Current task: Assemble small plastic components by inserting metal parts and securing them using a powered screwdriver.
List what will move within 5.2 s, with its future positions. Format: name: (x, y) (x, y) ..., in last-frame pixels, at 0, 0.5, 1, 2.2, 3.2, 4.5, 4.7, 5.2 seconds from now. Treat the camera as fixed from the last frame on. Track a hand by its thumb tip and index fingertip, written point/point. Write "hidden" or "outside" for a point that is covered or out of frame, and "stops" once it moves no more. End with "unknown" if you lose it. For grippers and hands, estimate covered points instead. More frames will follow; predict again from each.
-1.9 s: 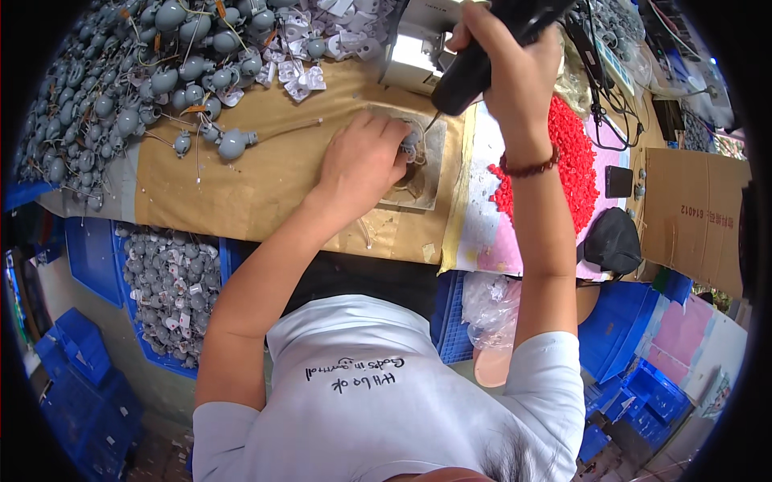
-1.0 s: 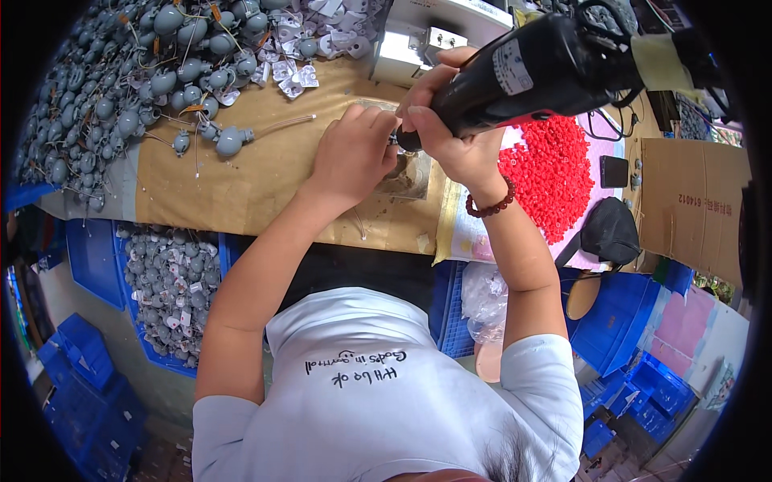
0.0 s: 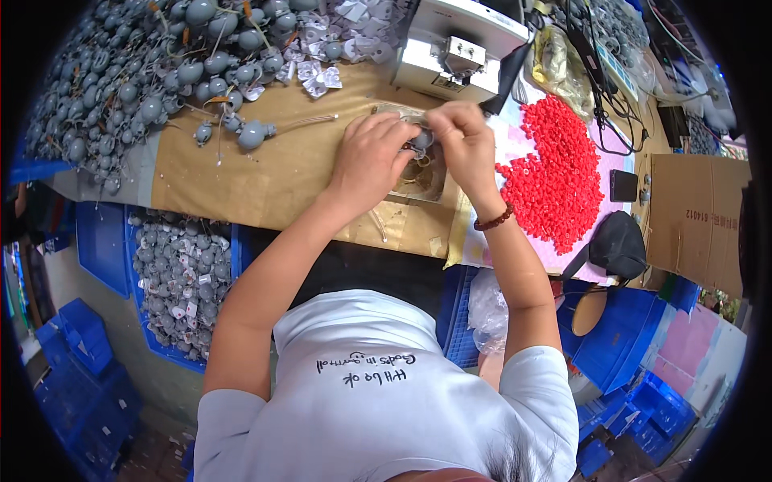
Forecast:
gray plastic toy assembly: (420, 142) (166, 252) hidden hidden hidden hidden hidden hidden
gray toy body with tube: (252, 135) (252, 135) (252, 135) (252, 135) (253, 185) hidden hidden hidden
small gray ball with string: (204, 133) (204, 133) (204, 133) (204, 133) (204, 133) (204, 133) (204, 133) (473, 152)
white plastic plate: hidden hidden hidden (416, 149) (344, 139) (404, 135) (409, 142) (408, 142)
left hand: (409, 153)/(411, 133) (176, 264)/(159, 253) (184, 190)/(180, 180) (407, 159)/(416, 137) (287, 207)/(266, 138) (387, 175)/(395, 157) (385, 168)/(407, 144) (387, 175)/(407, 149)
right hand: (431, 119)/(432, 112) (514, 117)/(504, 115) (537, 144)/(529, 141) (449, 155)/(452, 147) (436, 142)/(443, 100) (423, 175)/(413, 148) (469, 162)/(463, 139) (469, 159)/(464, 139)

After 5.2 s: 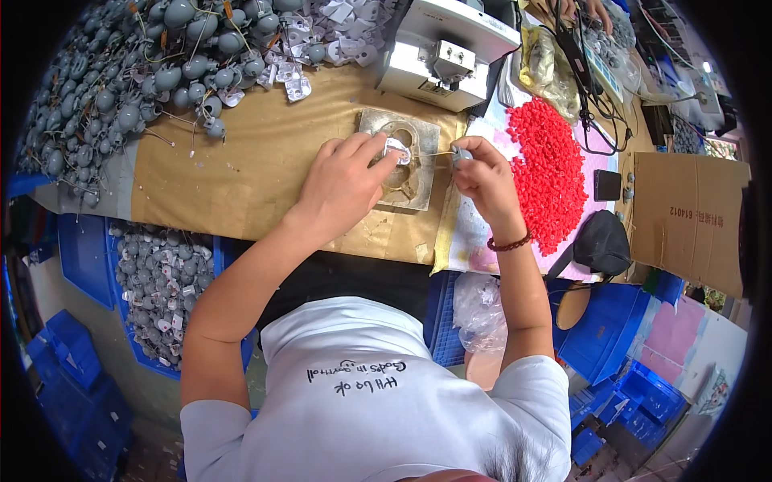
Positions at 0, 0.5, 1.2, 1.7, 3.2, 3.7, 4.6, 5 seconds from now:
black electric screwdriver: hidden hidden hidden (492, 85) (526, 73) (535, 98) hidden hidden
small gray ball with string: (461, 158) (427, 136) (408, 134) (406, 138) (402, 146) (404, 146) (408, 146) (411, 124)
left hand: (374, 184)/(395, 157) (373, 180)/(396, 158) (389, 164)/(401, 134) (389, 159)/(400, 134) (392, 160)/(396, 136) (392, 158)/(398, 138) (391, 163)/(397, 142) (392, 146)/(394, 120)
right hand: (457, 166)/(452, 146) (431, 134)/(425, 131) (406, 133)/(418, 129) (497, 56)/(505, 54) (422, 93)/(446, 78) (406, 127)/(422, 111) (454, 115)/(459, 103) (444, 82)/(432, 86)

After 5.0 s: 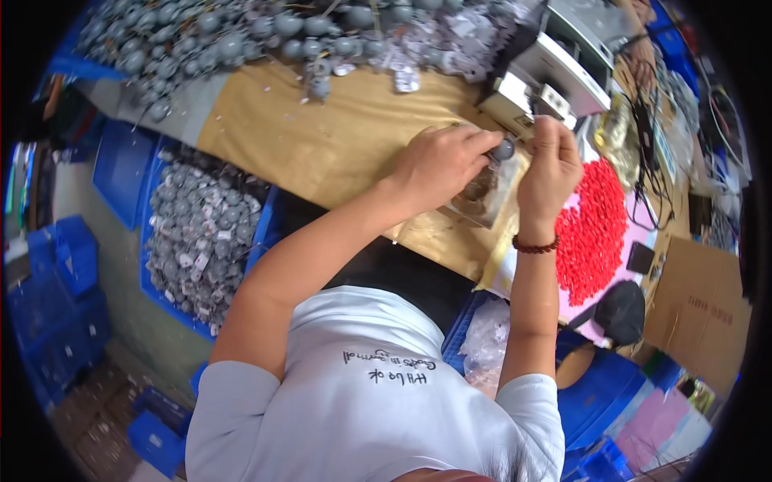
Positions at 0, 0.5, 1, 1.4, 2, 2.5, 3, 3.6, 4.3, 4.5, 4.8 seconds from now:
small gray ball with string: (502, 149) (157, 223) hidden hidden hidden hidden hidden hidden hidden hidden hidden
white plastic plate: hidden hidden hidden (413, 92) (472, 172) (476, 164) (477, 165) (477, 167) (482, 167) (481, 166) (488, 170)
left hand: (482, 163)/(492, 141) (159, 232)/(151, 221) (241, 135)/(242, 123) (398, 109)/(406, 97) (452, 178)/(463, 163) (473, 181)/(480, 153) outside outside unknown
right hand: (543, 123)/(532, 122) (572, 155)/(562, 149) (593, 199)/(593, 193) (591, 205)/(593, 197) (579, 198)/(576, 188) (487, 177)/(491, 170) (479, 184)/(481, 176) (479, 183)/(485, 173) (479, 182)/(485, 173) (478, 183)/(482, 174) (499, 174)/(512, 157)

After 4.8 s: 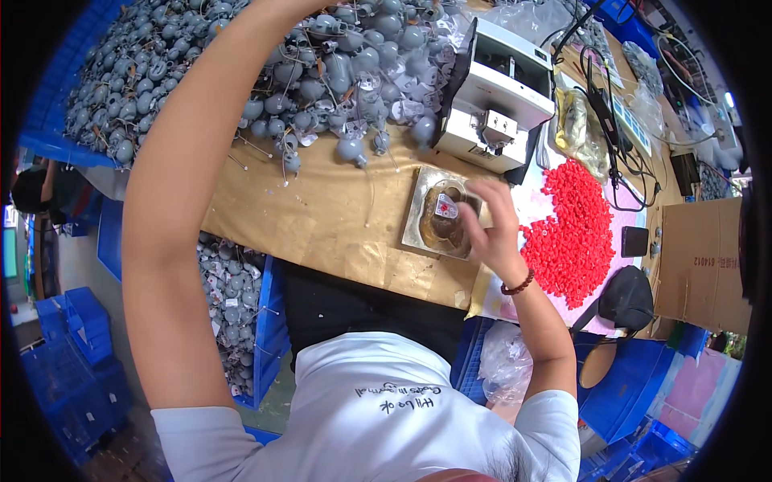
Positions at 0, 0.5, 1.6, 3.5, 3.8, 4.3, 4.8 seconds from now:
black electric screwdriver: hidden hidden (523, 166) (523, 166) (523, 166) (523, 166) (615, 151)
gray plastic toy assembly: hidden (436, 154) hidden (457, 197) stops
left hand: outside (471, 172)/(463, 147) (423, 232)/(425, 224) (429, 228)/(445, 212) (437, 223)/(442, 211) (443, 215)/(452, 194) (445, 216)/(452, 196)
right hand: (464, 207)/(471, 189) (495, 207)/(475, 179) (461, 232)/(449, 207) (452, 206)/(463, 201) (448, 207)/(465, 193) (538, 144)/(547, 135) (571, 127)/(595, 118)

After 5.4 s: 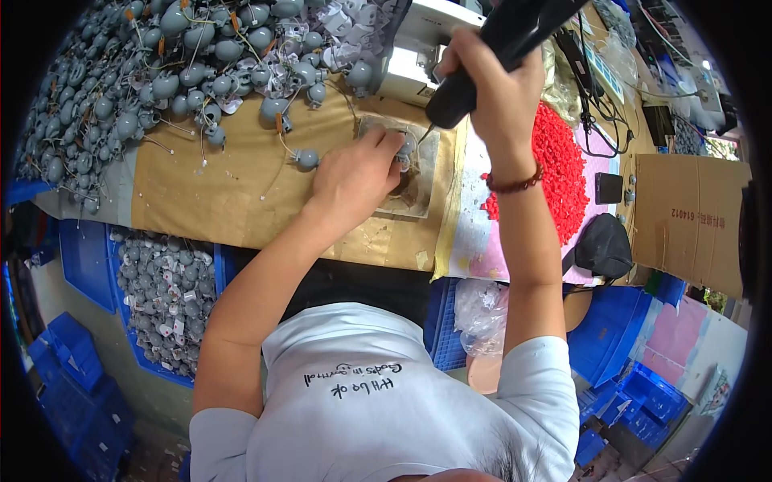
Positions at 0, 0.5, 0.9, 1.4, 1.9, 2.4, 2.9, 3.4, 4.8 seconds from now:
black electric screwdriver: (501, 48) (522, 74) (522, 76) (535, 107) (536, 78) (483, 109) stops
gray plastic toy assembly: (405, 147) (401, 152) (399, 155) (401, 158) (401, 146) (405, 159) (236, 184) hidden hidden
left hand: (396, 169)/(398, 143) (395, 168)/(394, 149) (394, 169)/(395, 147) (394, 167)/(395, 147) (393, 167)/(392, 141) (394, 173)/(398, 153) (242, 205)/(219, 183) (117, 308)/(108, 303) (365, 102)/(373, 82)
right hand: (440, 45)/(460, 32) (424, 95)/(458, 72) (417, 104)/(454, 76) (403, 135)/(418, 119) (485, 75)/(503, 56) (411, 145)/(413, 138) (457, 110)/(446, 105) (520, 133)/(514, 130) (516, 172)/(513, 164)

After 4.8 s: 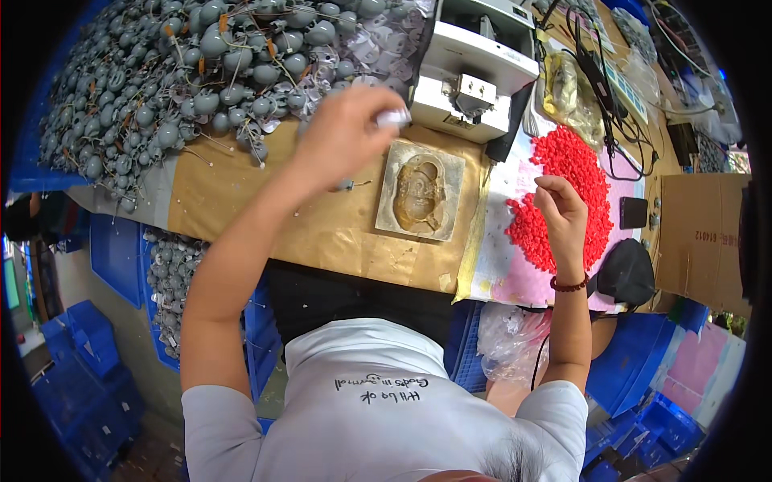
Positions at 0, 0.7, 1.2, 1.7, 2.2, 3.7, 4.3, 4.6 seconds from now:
small gray ball with string: (345, 183) (345, 183) (372, 213) (412, 256) hidden hidden (471, 186) (442, 170)
white plastic plate: (392, 118) (415, 183) (418, 184) stops
gray toy body with tube: hidden hidden hidden (376, 244) (380, 218) hidden hidden hidden
left hand: (390, 128)/(398, 109) (419, 200)/(420, 164) (337, 148)/(331, 148) (387, 244)/(362, 191) (375, 202)/(389, 208) (398, 214)/(415, 185) stops
right hand: (537, 195)/(534, 187) (426, 197)/(429, 189) (423, 189)/(423, 164) (390, 223)/(373, 208) (436, 206)/(426, 196) (441, 214)/(425, 192) (463, 196)/(467, 174) (441, 185)/(441, 153)

